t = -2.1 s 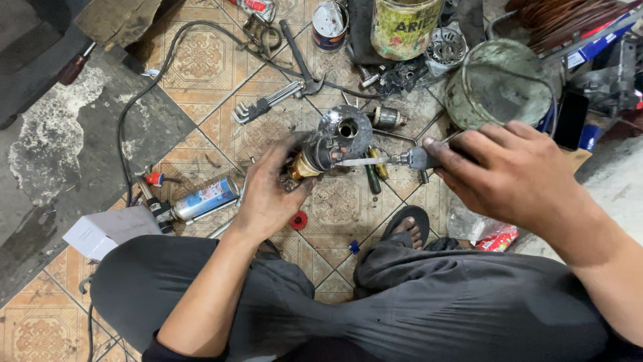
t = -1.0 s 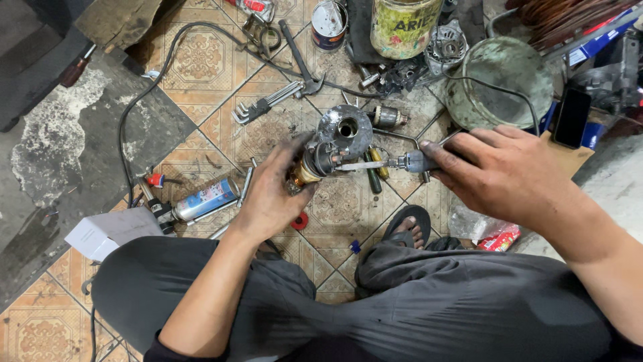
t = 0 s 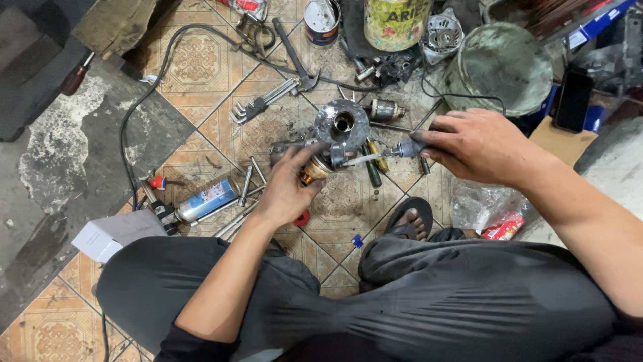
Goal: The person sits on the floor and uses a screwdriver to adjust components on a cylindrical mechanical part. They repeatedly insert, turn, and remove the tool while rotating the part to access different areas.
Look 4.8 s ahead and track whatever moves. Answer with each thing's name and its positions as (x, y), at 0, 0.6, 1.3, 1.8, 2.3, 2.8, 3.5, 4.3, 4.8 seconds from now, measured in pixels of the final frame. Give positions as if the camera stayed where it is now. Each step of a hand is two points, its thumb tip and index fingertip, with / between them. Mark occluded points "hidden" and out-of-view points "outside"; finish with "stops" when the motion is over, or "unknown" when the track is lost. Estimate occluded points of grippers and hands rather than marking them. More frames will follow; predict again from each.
soldering iron with dark blue handle: (406, 148) (408, 149) (407, 154) (409, 159) (409, 148) (365, 116) stops
cylindrical solenoid part with copper coil: (321, 165) (341, 152) (333, 151) (335, 145) stops
left hand: (324, 184)/(325, 141) (350, 157)/(359, 117) (345, 158)/(332, 124) (343, 150)/(327, 119) (348, 149)/(328, 119) (345, 151)/(325, 117) (338, 152)/(320, 126) (334, 132)/(330, 132) (323, 132)/(317, 136)
right hand: (424, 156)/(418, 139) (411, 154)/(404, 132) (406, 156)/(405, 139) (412, 162)/(412, 146) (411, 157)/(413, 137) (364, 116)/(361, 93) (355, 119)/(354, 98) (350, 118)/(348, 101) (360, 165)/(360, 162)

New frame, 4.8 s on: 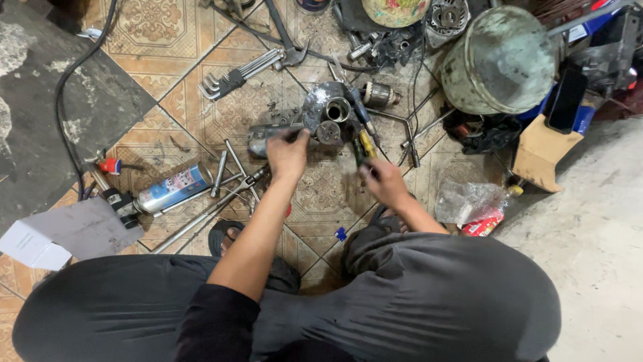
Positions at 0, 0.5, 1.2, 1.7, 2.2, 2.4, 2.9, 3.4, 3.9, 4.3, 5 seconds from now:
claw hammer with black handle: (281, 28) (281, 28) (281, 28) (275, 28) (219, 48) (234, 154) (263, 161) (281, 163) (353, 164) (374, 150) (367, 142)
left hand: (312, 118)/(304, 121) (346, 161)/(371, 174) (285, 59)/(286, 51) (282, 55)/(283, 42) outside (131, 101)/(152, 86) (186, 105)/(205, 99) (215, 104)/(229, 100) (291, 131)/(301, 125) (317, 119)/(305, 110) (323, 128)/(322, 121)
right hand: (352, 159)/(353, 154) (340, 210)/(342, 161) (371, 187)/(362, 176) (374, 185)/(366, 173) (337, 142)/(348, 121) (320, 138)/(334, 119) (322, 137)/(343, 115) (308, 118)/(320, 93) (356, 164)/(349, 158) (383, 170)/(386, 153) (375, 165)/(374, 147)

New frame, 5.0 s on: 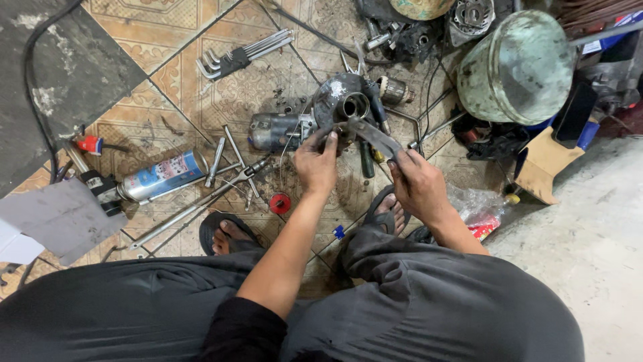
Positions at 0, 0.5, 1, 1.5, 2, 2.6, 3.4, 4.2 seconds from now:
soldering iron with dark blue handle: (374, 99) (374, 99) (374, 99) hidden hidden (377, 119) (379, 116) (388, 103)
cylindrical solenoid part with copper coil: (340, 138) (338, 136) (341, 140) (341, 140) (353, 196) (344, 196) (320, 131) (349, 88)
claw hammer with black handle: (384, 144) (378, 141) (378, 147) (431, 190) (454, 188) stops
left hand: (337, 124)/(335, 115) (338, 123)/(331, 117) (322, 133)/(321, 124) (336, 157)/(328, 148) (361, 185)/(329, 177) (356, 196)/(334, 176) (330, 142)/(305, 92) (350, 115)/(329, 53)
right hand: (388, 167)/(388, 149) (392, 164)/(393, 147) (396, 163)/(395, 150) (422, 183)/(419, 178) (443, 166)/(462, 158) (363, 123)/(370, 114) (365, 124)/(372, 102) (363, 174)/(372, 153)

